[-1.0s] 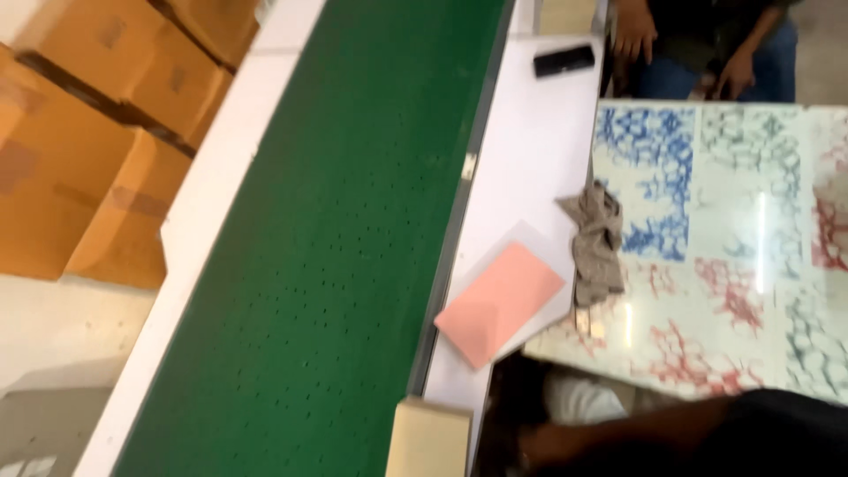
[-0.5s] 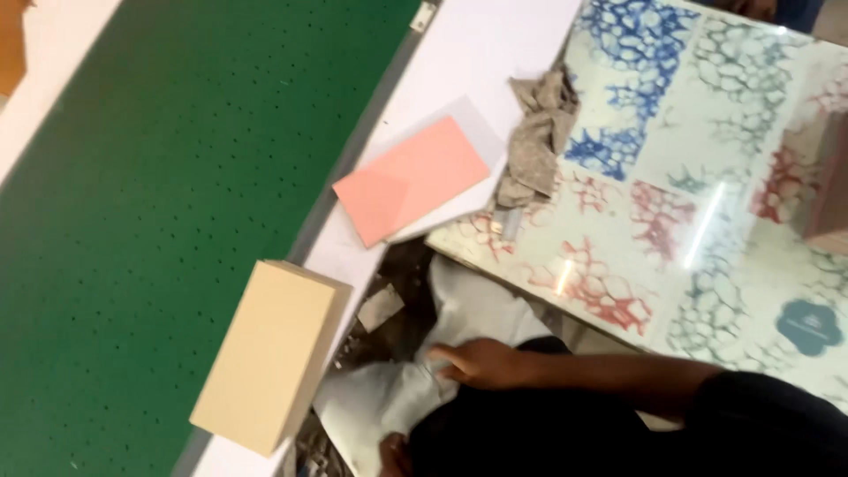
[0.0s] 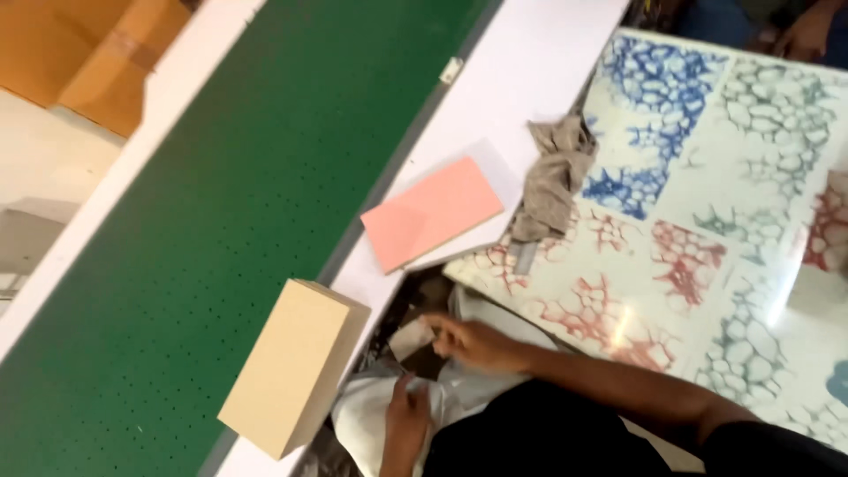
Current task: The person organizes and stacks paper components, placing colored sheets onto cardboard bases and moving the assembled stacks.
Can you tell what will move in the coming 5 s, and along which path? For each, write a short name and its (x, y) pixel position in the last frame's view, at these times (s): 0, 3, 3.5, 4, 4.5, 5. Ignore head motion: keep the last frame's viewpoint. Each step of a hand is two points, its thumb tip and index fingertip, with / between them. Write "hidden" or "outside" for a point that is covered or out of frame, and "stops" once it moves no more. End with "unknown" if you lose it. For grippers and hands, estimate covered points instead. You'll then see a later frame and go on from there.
right hand: (434, 359)/(422, 338) (408, 233)/(399, 209) (406, 251)/(405, 230) (399, 247)/(393, 228) (370, 207)/(361, 188) (382, 219)/(371, 200)

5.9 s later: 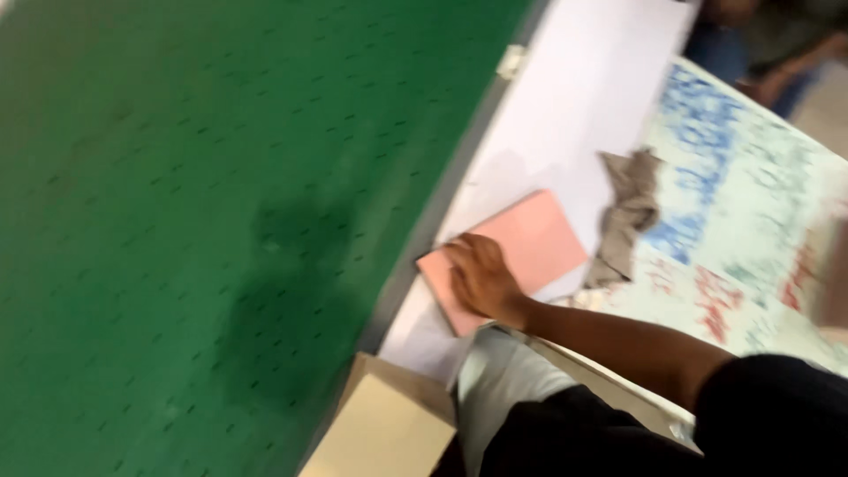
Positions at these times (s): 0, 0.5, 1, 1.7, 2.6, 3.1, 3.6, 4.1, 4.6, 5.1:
stack of tan cardboard bases: (380, 428) (380, 428) (380, 428) (380, 428) outside outside outside outside outside outside
right hand: (458, 271)/(451, 248) (443, 296)/(436, 276) (475, 241)/(480, 220) (418, 275)/(412, 242) (378, 418)/(372, 357) (392, 441)/(383, 375) (406, 411)/(401, 353) (404, 407)/(398, 345) (425, 409)/(398, 367) (398, 391)/(413, 334)

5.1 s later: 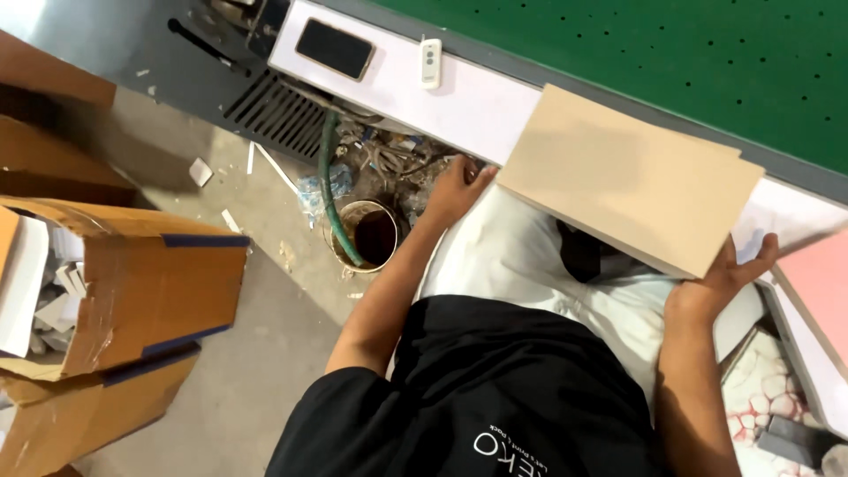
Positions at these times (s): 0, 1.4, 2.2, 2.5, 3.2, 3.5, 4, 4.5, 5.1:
left hand: (493, 167)/(471, 166) (494, 160)/(498, 147) unknown
right hand: (720, 234)/(774, 240) (745, 257)/(756, 236) (797, 256)/(824, 222) (599, 151)/(519, 167) (708, 200)/(726, 177) (701, 212)/(741, 176) (688, 215)/(713, 199) (721, 144)/(766, 101) (673, 142)/(705, 107)

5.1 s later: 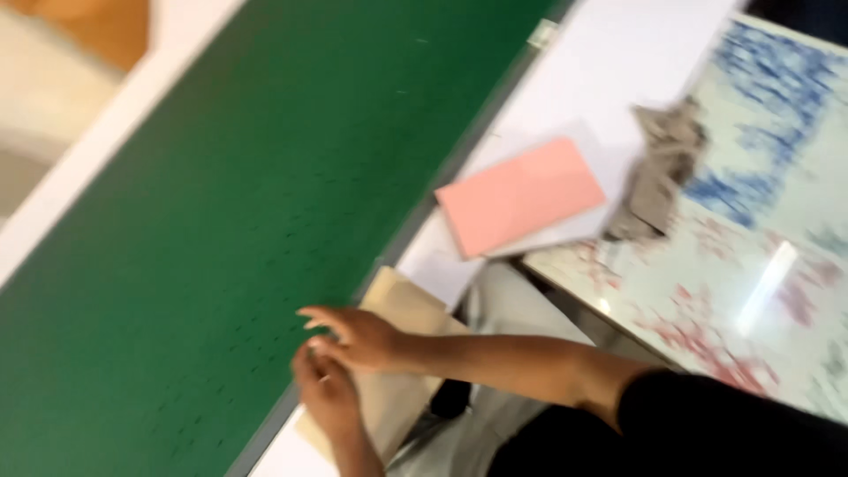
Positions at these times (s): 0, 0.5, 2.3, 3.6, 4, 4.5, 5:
left hand: (327, 353)/(314, 342) (369, 312)/(332, 293) (342, 289)/(329, 272) (321, 288)/(322, 279) (305, 298)/(320, 282) unknown
right hand: (319, 344)/(310, 310) (340, 283)/(334, 257) (416, 256)/(411, 255) (335, 311)/(332, 318) (334, 312)/(329, 305) unknown

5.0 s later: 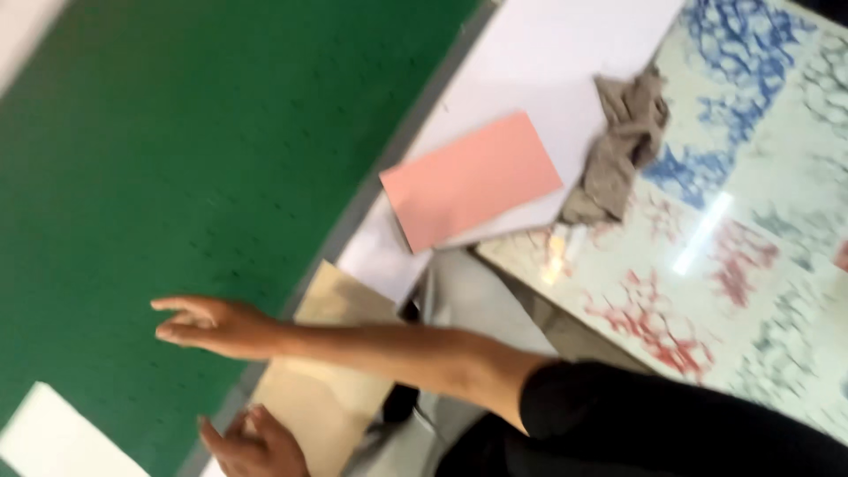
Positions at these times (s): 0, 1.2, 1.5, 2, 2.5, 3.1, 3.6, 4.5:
pink paper sheet with white back: (60, 441) (60, 441) (60, 441) (60, 441) (60, 441) (60, 441) (78, 327) (223, 369)
left hand: (256, 409)/(202, 424) (244, 415)/(217, 417) (232, 405)/(210, 406) unknown
right hand: (162, 335)/(148, 314) (271, 370)/(257, 349) (258, 376)/(248, 357) (243, 370)/(251, 361) (235, 378)/(249, 370) (220, 327)/(209, 315) (184, 354)/(129, 335) (273, 324)/(287, 314)

